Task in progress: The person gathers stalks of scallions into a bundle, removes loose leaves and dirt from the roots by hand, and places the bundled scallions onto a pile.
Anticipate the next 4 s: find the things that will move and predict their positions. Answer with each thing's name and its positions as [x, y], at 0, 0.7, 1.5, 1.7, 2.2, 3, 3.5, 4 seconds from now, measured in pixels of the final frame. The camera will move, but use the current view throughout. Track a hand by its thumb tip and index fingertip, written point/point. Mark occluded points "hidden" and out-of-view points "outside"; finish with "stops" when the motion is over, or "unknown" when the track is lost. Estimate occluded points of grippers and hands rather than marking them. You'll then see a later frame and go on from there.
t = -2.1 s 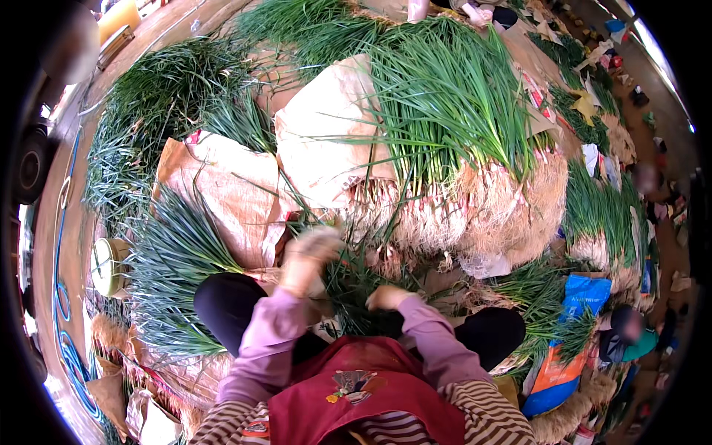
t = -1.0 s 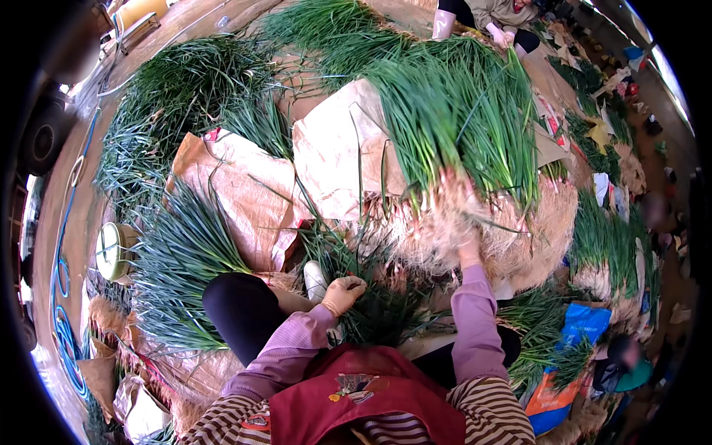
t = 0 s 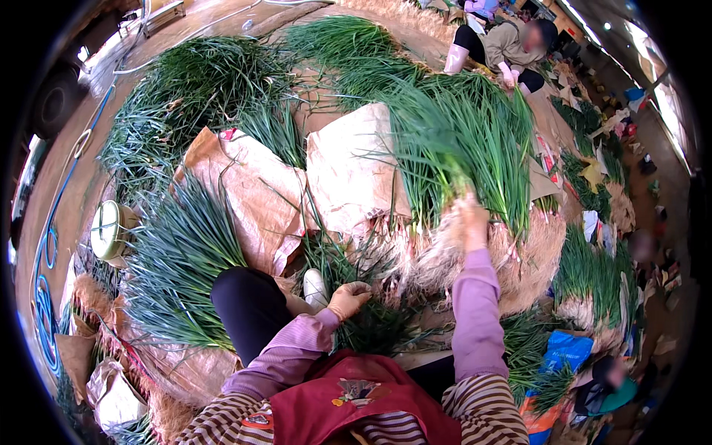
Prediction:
bundle of scallions: hidden hidden [388, 240] [375, 252] [376, 256] [367, 265] [359, 263] [353, 256]
large handful of untrimmed scallions: [447, 161] [424, 194] stops
left hand: [369, 296]/[370, 291] [372, 293]/[374, 287] [373, 277]/[372, 265] [376, 283]/[378, 272] [372, 290]/[371, 288] [380, 302]/[380, 304] [375, 300]/[377, 299] [363, 291]/[365, 285]
right hand: [458, 204]/[459, 207] [473, 263]/[475, 265] [384, 286]/[384, 287] [396, 276]/[393, 285] [372, 276]/[373, 279] [437, 258]/[441, 246] [380, 277]/[377, 283] [378, 270]/[372, 277]

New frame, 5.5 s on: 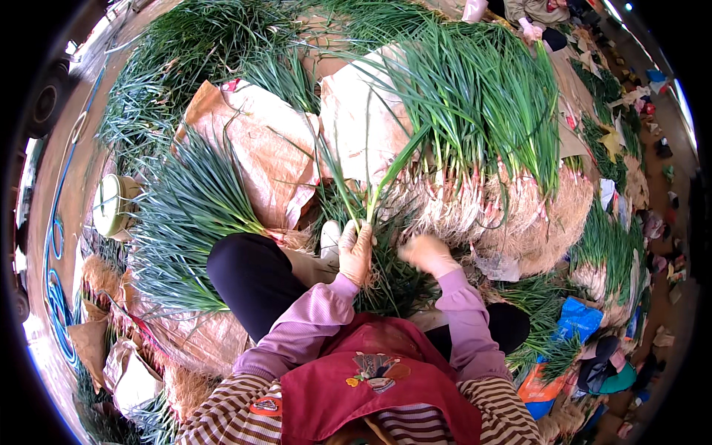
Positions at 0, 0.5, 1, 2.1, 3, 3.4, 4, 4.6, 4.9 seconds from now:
bundle of scallions: [367, 202] [385, 205] [377, 214] [374, 205] [382, 201] [363, 193] [372, 206] [359, 194] [366, 195]
left hand: [366, 226]/[368, 227] [393, 231]/[392, 224] [384, 242]/[386, 247] [379, 230]/[387, 232] [398, 245]/[395, 251] [375, 225]/[378, 226] [393, 241]/[391, 249] [383, 234]/[382, 237] [395, 241]/[395, 233]
right hand: [404, 250]/[413, 253] [388, 259]/[395, 257] [391, 236]/[394, 240] [428, 222]/[426, 230] [390, 235]/[389, 239] [425, 246]/[430, 243] [407, 230]/[401, 239] [440, 194]/[443, 192] [415, 192]/[413, 196]

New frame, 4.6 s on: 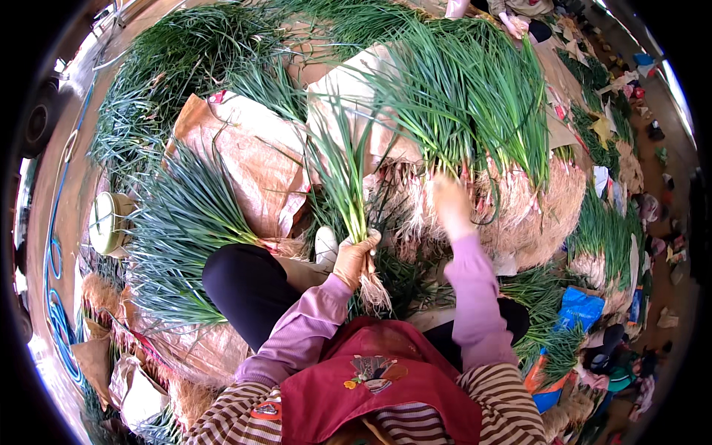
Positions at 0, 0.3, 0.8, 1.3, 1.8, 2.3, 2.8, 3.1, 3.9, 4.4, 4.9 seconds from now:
bundle of scallions: [352, 198] [359, 198] [342, 190] [357, 197] [370, 200] [361, 195] [358, 197] [370, 203] [348, 198] [348, 189] [372, 189]
left hand: [377, 236]/[376, 240] [390, 243]/[390, 235] [372, 229]/[372, 228] [384, 238]/[382, 231] [386, 238]/[386, 247] [388, 241]/[390, 232] [387, 239]/[388, 229] [394, 242]/[394, 250] [375, 235]/[376, 228] [375, 244]/[377, 234] [395, 239]/[396, 234]
right hand: [433, 193]/[437, 191] [408, 193]/[406, 198] [396, 257]/[401, 257] [399, 235]/[403, 235] [397, 220]/[395, 225] [440, 188]/[445, 193] [424, 202]/[428, 209] [409, 234]/[409, 234] [416, 255]/[411, 252] [395, 186]/[393, 199] [450, 182]/[454, 189]

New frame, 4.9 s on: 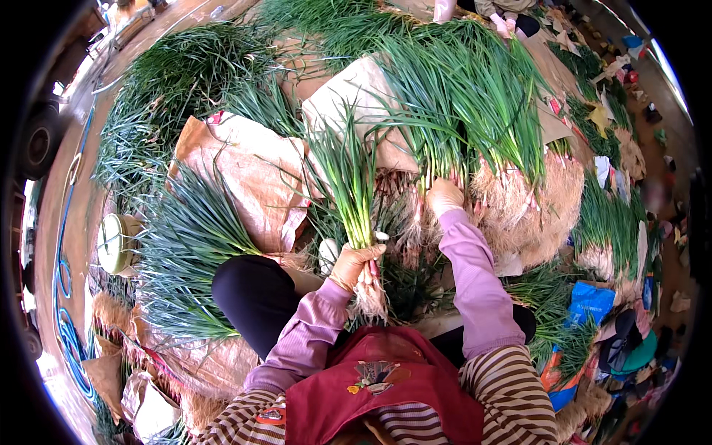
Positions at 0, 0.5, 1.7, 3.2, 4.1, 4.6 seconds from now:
bundle of scallions: [354, 202] [354, 214] [353, 208] [351, 215] [358, 219] [368, 222]
left hand: [381, 248]/[382, 243] [382, 250]/[383, 258] [380, 254]/[382, 240] [374, 254]/[378, 241] [379, 261]/[386, 264] [387, 269]/[390, 274]
right hand: [433, 186]/[439, 192] [387, 235]/[382, 240] [426, 175]/[431, 180] [396, 237]/[395, 243] [396, 262]/[397, 276] [398, 231]/[388, 233]

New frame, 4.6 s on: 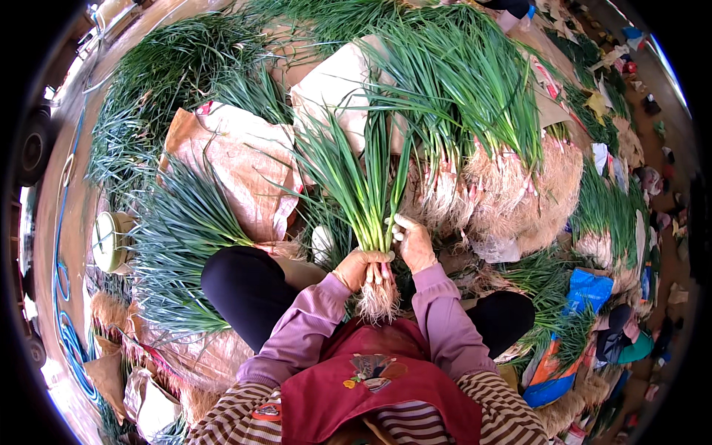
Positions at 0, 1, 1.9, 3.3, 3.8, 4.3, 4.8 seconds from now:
bundle of scallions: [368, 206] [359, 195] [359, 204] [364, 206] [364, 205] [365, 206] [377, 207]
left hand: [387, 255]/[389, 261] [383, 247]/[394, 235] [377, 256]/[383, 243] [380, 252]/[388, 255] [388, 252]/[389, 263] [386, 251]/[387, 262] [390, 251]/[393, 259]
right hand: [399, 215]/[388, 218] [439, 182]/[443, 188] [426, 196]/[427, 201] [411, 220]/[405, 224] [414, 229]/[416, 232] [419, 265]/[420, 265] [406, 273]/[405, 269]

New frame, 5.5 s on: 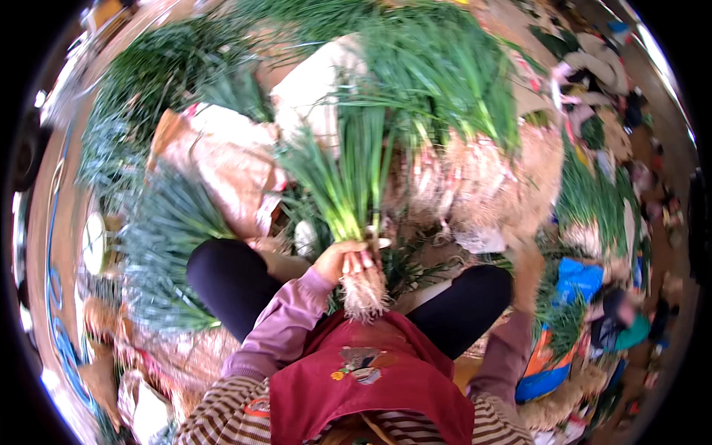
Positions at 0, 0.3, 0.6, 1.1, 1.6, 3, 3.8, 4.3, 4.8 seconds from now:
bundle of scallions: [346, 200] [341, 197] [342, 194] [334, 188] [335, 195] [322, 195] [329, 199] [317, 191] [327, 198]
left hand: [363, 244]/[378, 243] [355, 242]/[367, 247] [354, 238]/[368, 233] [356, 236]/[364, 222] [358, 235]/[362, 246] [340, 238]/[354, 227] [353, 241]/[358, 253] [344, 242]/[350, 228] [351, 240]/[362, 233]
right hand: [514, 248]/[512, 237] [361, 226]/[367, 229] [405, 211]/[407, 222] [446, 156]/[447, 150] [375, 212]/[375, 216] [381, 220]/[385, 221] [363, 221]/[359, 225] [408, 223]/[410, 225] [387, 211]/[393, 218]

